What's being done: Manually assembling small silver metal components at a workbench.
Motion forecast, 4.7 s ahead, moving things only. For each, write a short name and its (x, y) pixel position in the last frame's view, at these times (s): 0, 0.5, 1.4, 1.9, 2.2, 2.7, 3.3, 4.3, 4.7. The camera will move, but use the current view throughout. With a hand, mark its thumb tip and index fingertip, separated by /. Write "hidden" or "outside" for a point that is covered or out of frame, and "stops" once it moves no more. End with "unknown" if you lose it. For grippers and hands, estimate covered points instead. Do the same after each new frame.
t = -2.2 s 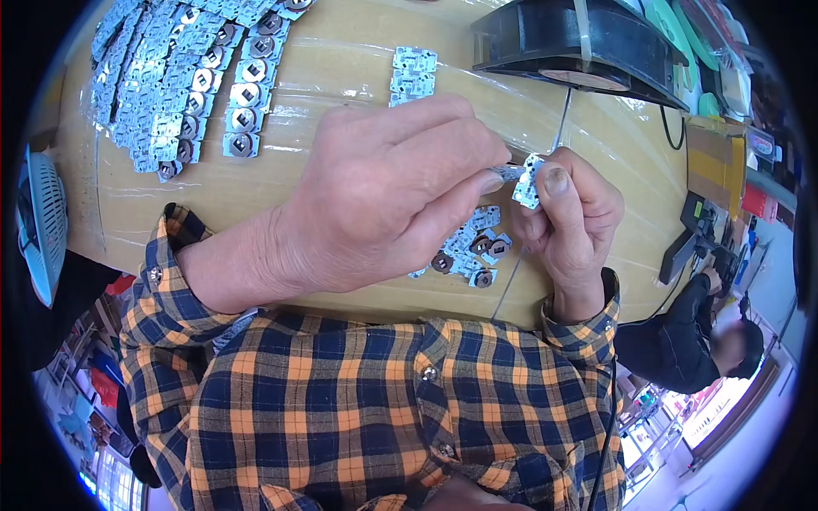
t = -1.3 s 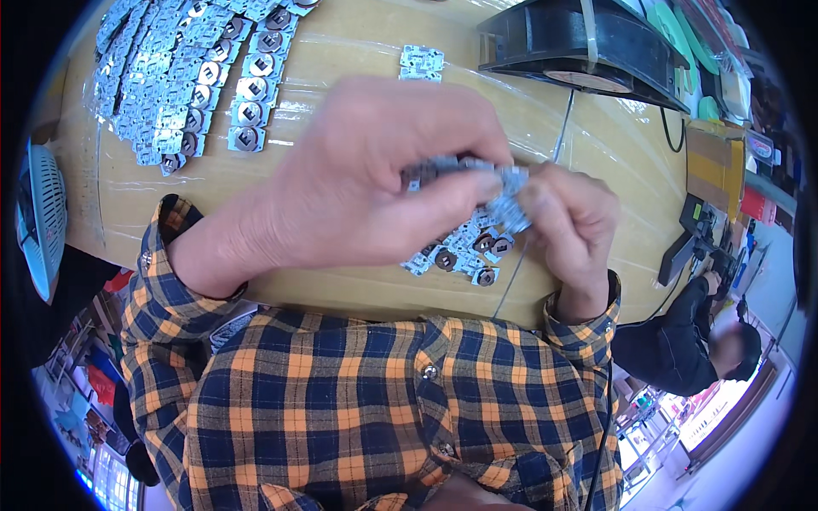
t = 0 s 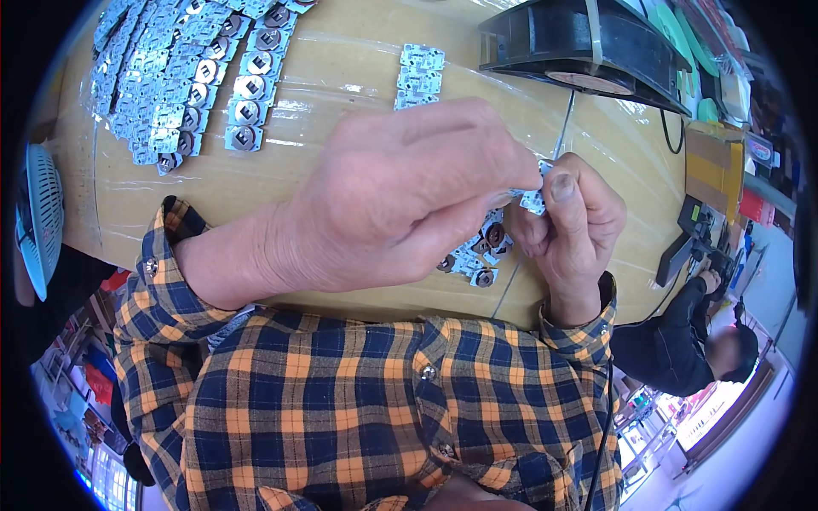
light blue circuit board strip: (514, 194) (508, 166) (473, 177) (469, 189) (484, 180) (513, 185) hidden (513, 201) (487, 180)
left hand: (479, 189)/(526, 176) (481, 185)/(503, 158) (486, 186)/(493, 180) (495, 201)/(489, 187) (521, 191)/(512, 184) (472, 180)/(514, 160) (481, 204)/(511, 186) (491, 206)/(507, 190) (492, 192)/(495, 177)
right hand: (562, 171)/(540, 206) (560, 184)/(540, 215) (550, 197)/(532, 222) (516, 206)/(515, 225) (570, 169)/(541, 222) (559, 182)/(541, 219) (550, 185)/(532, 216) (519, 218)/(523, 215) (508, 206)/(519, 207)

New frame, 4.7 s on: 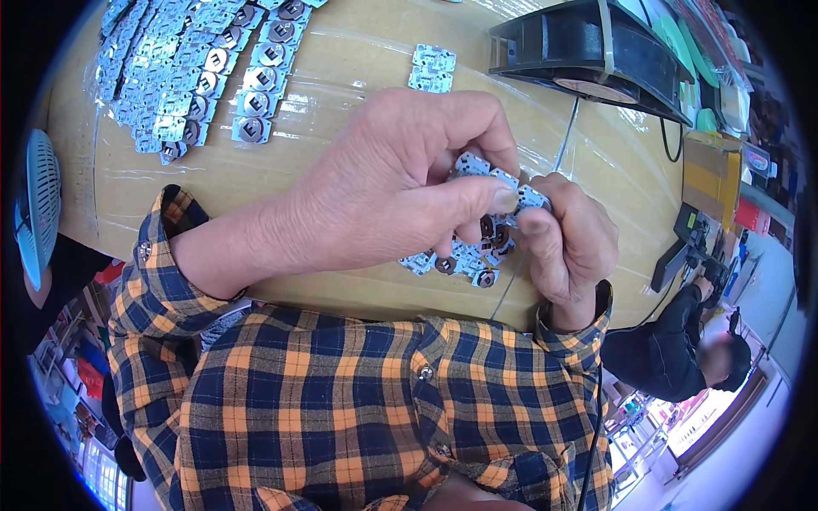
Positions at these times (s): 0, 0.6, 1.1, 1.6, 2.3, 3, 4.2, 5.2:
light blue circuit board strip: (496, 183) (513, 179) (516, 177) (519, 174) (516, 185) (513, 177) (526, 221) hidden
silver coin cell battery: (542, 207) hidden hidden (561, 195) hidden hidden hidden (545, 207)
small light blue circuit board: hidden hidden hidden hidden (550, 193) (531, 199) hidden hidden
left hand: (502, 194)/(505, 180) (496, 190)/(529, 168) (495, 213)/(535, 200) (495, 174)/(520, 150) (517, 192)/(527, 165) (484, 178)/(519, 157) (514, 218)/(538, 191) (436, 100)/(406, 72)
right hand: (516, 209)/(525, 210) (564, 181)/(538, 220) (567, 181)/(541, 216) (556, 204)/(535, 205) (571, 171)/(542, 216) (557, 183)/(535, 219) (557, 198)/(524, 235) (561, 202)/(546, 217)

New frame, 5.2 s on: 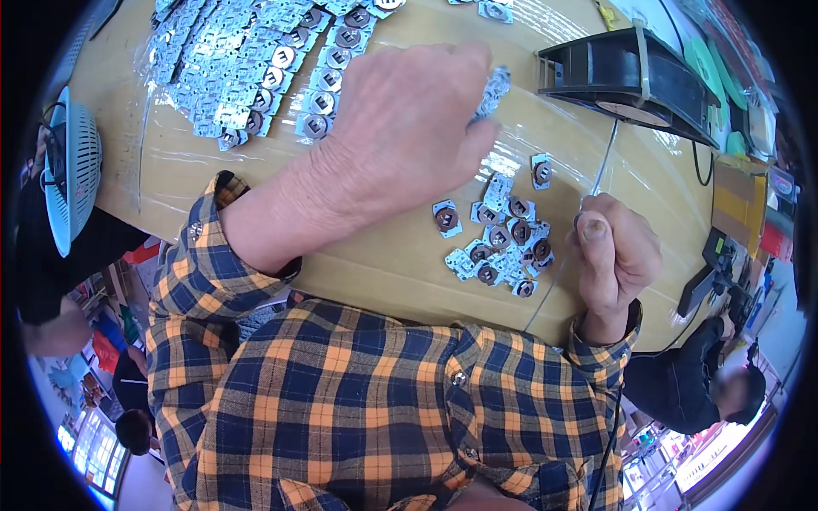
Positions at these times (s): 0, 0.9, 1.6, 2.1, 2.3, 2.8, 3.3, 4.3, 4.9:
light blue circuit board strip: (492, 93) (548, 106) (547, 157) (519, 214) (527, 214) (562, 192) (550, 198) (525, 211) hidden
silver coin cell battery: (582, 220) (578, 208) (608, 193) hidden hidden hidden hidden hidden (535, 222)
small light blue circuit board: hidden hidden hidden hidden (582, 216) (569, 200) (565, 204) hidden hidden
left hand: (484, 115)/(459, 87) (531, 100)/(534, 63) (531, 150)/(528, 128) (523, 239)/(521, 222) (534, 241)/(535, 226) (516, 183)/(553, 170) (509, 186)/(546, 176) (506, 202)/(534, 199) (491, 183)/(529, 176)
right hand: (596, 215)/(581, 231) (587, 210)/(565, 232) (617, 197)/(588, 218) (576, 222)/(563, 235) (601, 190)/(582, 243) (589, 190)/(568, 218) (586, 189)/(563, 217) (552, 220)/(557, 233) (524, 227)/(543, 223)

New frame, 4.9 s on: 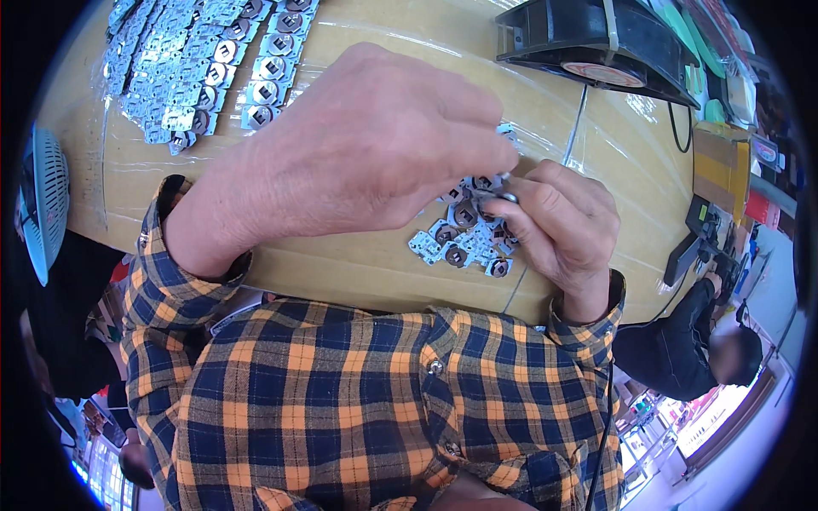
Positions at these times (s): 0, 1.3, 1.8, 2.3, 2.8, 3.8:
light blue circuit board strip: hidden (485, 149) (529, 166) (514, 159) (501, 153) (503, 152)
silver coin cell battery: (505, 197) hidden hidden hidden (548, 186) hidden
left hand: (452, 157)/(493, 147) (513, 160)/(521, 148) (488, 157)/(532, 144) (496, 173)/(522, 155) (483, 155)/(508, 143) (513, 169)/(522, 146)
right hand: (493, 202)/(514, 197) (581, 163)/(551, 206) (562, 167)/(544, 201) (565, 161)/(543, 196) (551, 181)/(535, 202) (585, 153)/(558, 195)

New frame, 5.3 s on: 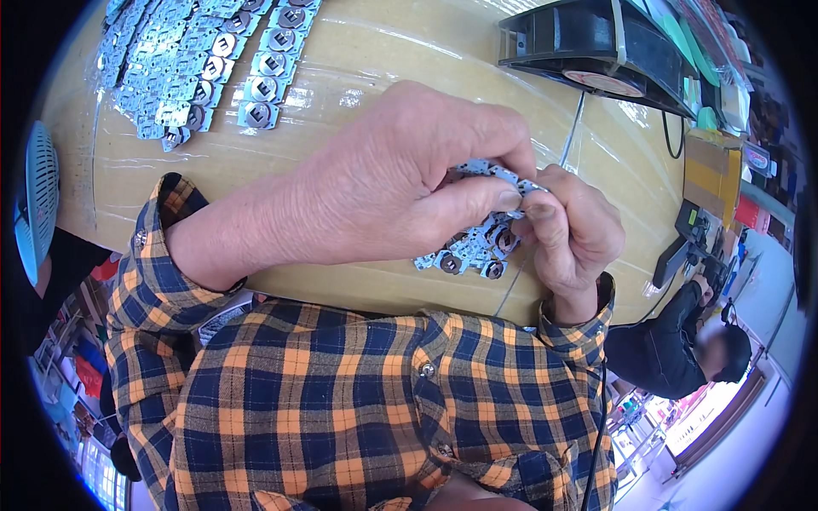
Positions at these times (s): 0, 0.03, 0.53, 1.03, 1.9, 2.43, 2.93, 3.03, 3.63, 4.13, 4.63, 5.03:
light blue circuit board strip: (496, 176) (495, 176) (524, 169) (534, 174) (517, 167) (517, 181) (521, 190) (519, 188) (526, 189) (527, 179) stops
small light blue circuit board: hidden hidden (560, 184) (541, 188) (536, 207) hidden hidden hidden hidden hidden hidden hidden
small light blue circuit board: hidden hidden hidden hidden hidden hidden hidden hidden hidden (557, 191) (534, 194) (534, 194)
left hand: (503, 194)/(508, 184) (506, 191)/(509, 177) (522, 180)/(534, 163) (495, 162)/(535, 150) (500, 173)/(513, 168) (502, 182)/(524, 173) (503, 188)/(527, 175) (503, 189)/(527, 179) (517, 180)/(529, 162) (525, 179)/(529, 171) (501, 175)/(532, 155) (503, 182)/(533, 170)
right hand: (526, 194)/(524, 206) (532, 193)/(527, 208) (589, 170)/(557, 207) (565, 176)/(541, 209) (542, 198)/(532, 209) (534, 196)/(532, 206) (533, 203)/(524, 200) (535, 202)/(522, 195) (551, 190)/(529, 216) (579, 159)/(550, 208) (558, 182)/(529, 209) (560, 176)/(531, 206)

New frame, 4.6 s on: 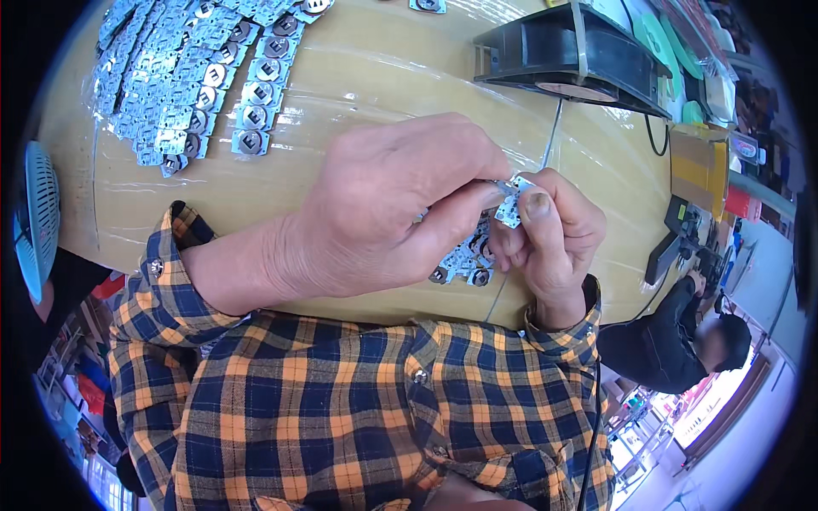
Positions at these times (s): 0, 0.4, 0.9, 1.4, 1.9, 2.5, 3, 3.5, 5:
light blue circuit board strip: (502, 187) (502, 188) (501, 190) (510, 194) (512, 211) (516, 197) (512, 229) (510, 217) (516, 196)
left hand: (477, 188)/(504, 168) (478, 194)/(505, 183) (487, 190)/(497, 185) (495, 185)/(501, 179) (497, 211)/(508, 200) (493, 208)/(502, 178) (491, 230)/(470, 222) (486, 225)/(519, 183) (485, 210)/(474, 193)
right hand: (534, 190)/(510, 217) (536, 185)/(511, 215) (525, 198)/(513, 219) (537, 203)/(512, 215) (540, 201)/(516, 230) (550, 184)/(513, 221) (532, 186)/(516, 218) (543, 189)/(517, 221) (542, 175)/(524, 215)

